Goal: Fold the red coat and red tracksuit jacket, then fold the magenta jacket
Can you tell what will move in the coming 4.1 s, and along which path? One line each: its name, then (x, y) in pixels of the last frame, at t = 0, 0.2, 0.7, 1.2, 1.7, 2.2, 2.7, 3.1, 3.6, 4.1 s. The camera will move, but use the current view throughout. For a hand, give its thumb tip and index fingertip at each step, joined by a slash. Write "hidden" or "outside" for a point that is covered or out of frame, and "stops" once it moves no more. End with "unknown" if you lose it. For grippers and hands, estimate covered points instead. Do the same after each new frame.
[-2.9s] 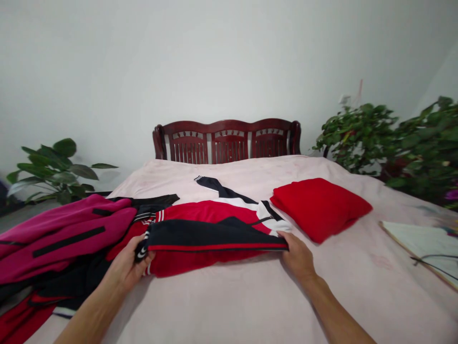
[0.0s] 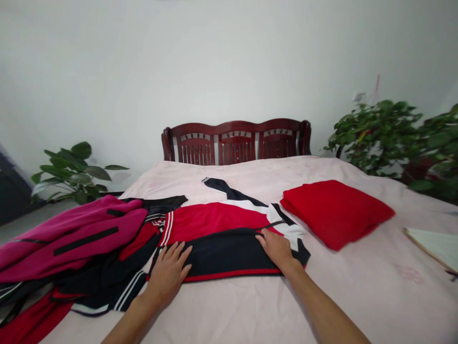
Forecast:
left hand: (189, 263)/(193, 247) (189, 264)/(194, 246) (188, 264)/(193, 247) (188, 264)/(192, 247) (189, 264)/(192, 247) (188, 264)/(193, 247) (187, 266)/(193, 249) (187, 255)/(192, 247) (180, 209)/(181, 206) (182, 212)/(183, 209)
right hand: (258, 235)/(262, 236) (261, 234)/(263, 234) (244, 248)/(243, 233) (269, 243)/(270, 231) (272, 242)/(272, 231) (275, 241)/(276, 231) (276, 241)/(276, 231) (272, 219)/(269, 222) (255, 202)/(253, 201) (250, 206)/(251, 199)

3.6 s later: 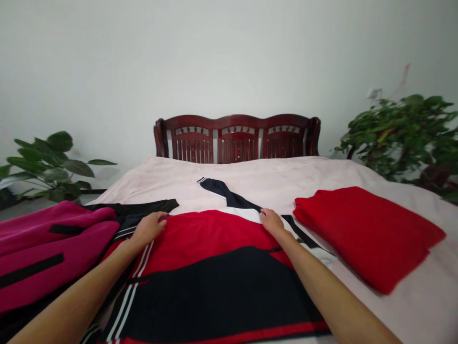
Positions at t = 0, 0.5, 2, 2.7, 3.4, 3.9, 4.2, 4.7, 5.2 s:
red and navy tracksuit jacket: (223, 268) (220, 267) (227, 275) (226, 274) (228, 275) (227, 276) (228, 280) stops
left hand: (165, 220)/(168, 215) (168, 223)/(170, 219) (199, 264)/(210, 255) (208, 217)/(220, 216) (207, 209)/(205, 219) (195, 212)/(192, 202) (160, 224)/(163, 215) (154, 227)/(156, 219) (149, 238)/(154, 229)
right hand: (262, 213)/(259, 211) (254, 216)/(255, 207) (232, 214)/(236, 212) (248, 254)/(234, 255) (256, 270)/(234, 257) (252, 270)/(233, 259) (252, 270)/(232, 262) (253, 270)/(234, 262) (257, 263)/(241, 263)

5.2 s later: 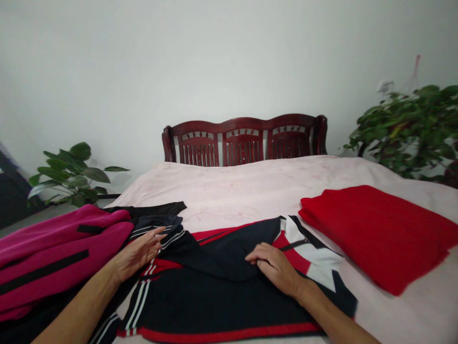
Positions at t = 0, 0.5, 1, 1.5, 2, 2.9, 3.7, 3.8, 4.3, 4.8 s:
red and navy tracksuit jacket: (235, 277) (235, 278) (235, 278) (235, 275) (233, 277) (236, 276) (236, 276) (235, 278) (231, 281) (235, 334)
left hand: (160, 237)/(164, 229) (172, 281)/(180, 256) (155, 254)/(159, 246) (148, 232)/(157, 233) (149, 247)/(153, 234) (186, 264)/(189, 246) (135, 312)/(148, 296) (130, 339)/(150, 306) (137, 326)/(156, 306) (173, 332)/(189, 326)
right hand: (261, 262)/(246, 261) (275, 220)/(280, 217) (279, 220)/(277, 221) (239, 275)/(230, 255) (247, 276)/(241, 272) (260, 229)/(262, 215) (277, 278)/(267, 260) (285, 313)/(261, 287) (291, 302)/(270, 291) (288, 299)/(274, 275)

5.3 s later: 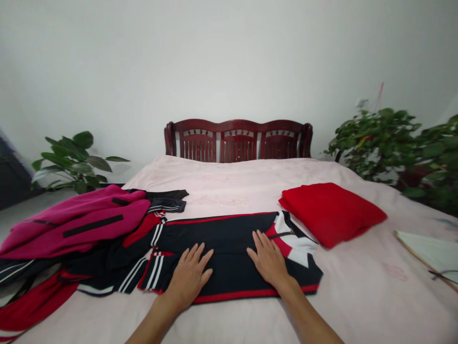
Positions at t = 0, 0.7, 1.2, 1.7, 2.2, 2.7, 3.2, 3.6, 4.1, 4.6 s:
left hand: (207, 268)/(213, 250) (206, 266)/(210, 253) (206, 266)/(210, 253) (204, 262)/(206, 247) (175, 253)/(180, 244) (161, 261)/(158, 259) (155, 251)/(152, 257) (166, 248)/(168, 236) (167, 248)/(168, 242) (164, 251)/(152, 247)
right hand: (249, 248)/(253, 232) (266, 240)/(264, 228) (261, 237)/(262, 224) (239, 255)/(236, 239) (240, 254)/(237, 240) (241, 254)/(236, 240) (250, 244)/(244, 238) (245, 252)/(236, 239) (244, 251)/(240, 238) (243, 257)/(235, 246)

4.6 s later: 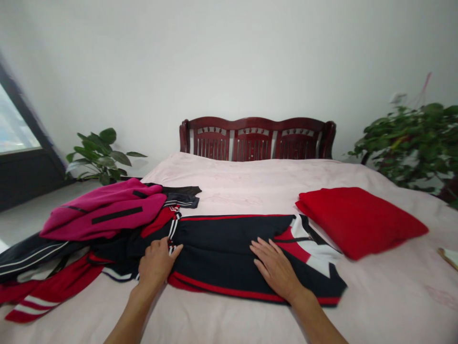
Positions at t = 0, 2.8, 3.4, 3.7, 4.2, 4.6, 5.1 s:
left hand: (179, 245)/(167, 240) (176, 237)/(182, 244) (178, 236)/(186, 241) (179, 239)/(186, 242) (181, 243)/(186, 246) (181, 241)/(182, 241) (163, 244)/(164, 249)
right hand: (257, 260)/(249, 247) (258, 259)/(248, 248) (258, 259)/(248, 247) (259, 258)/(249, 247) (304, 238)/(306, 230) (305, 231)/(309, 236) (314, 233)/(314, 235)

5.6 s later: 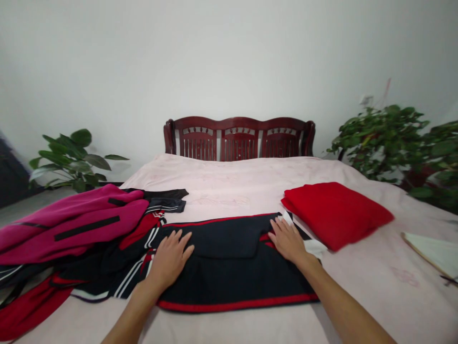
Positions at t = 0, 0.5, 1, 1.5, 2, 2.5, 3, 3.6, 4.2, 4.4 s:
left hand: (186, 246)/(187, 235) (188, 254)/(189, 239) (189, 254)/(190, 239) (155, 256)/(153, 245) (152, 259)/(148, 247) (159, 258)/(160, 246) (169, 259)/(171, 251) (153, 264)/(151, 252) (149, 275)/(146, 265) unknown
right hand: (273, 232)/(274, 221) (287, 235)/(291, 227) (226, 249)/(226, 233) (238, 246)/(238, 236) (243, 246)/(238, 243) (244, 256)/(229, 250) (264, 249)/(251, 243) (249, 244)/(249, 232) (202, 279)/(198, 259) (203, 278)/(199, 260)

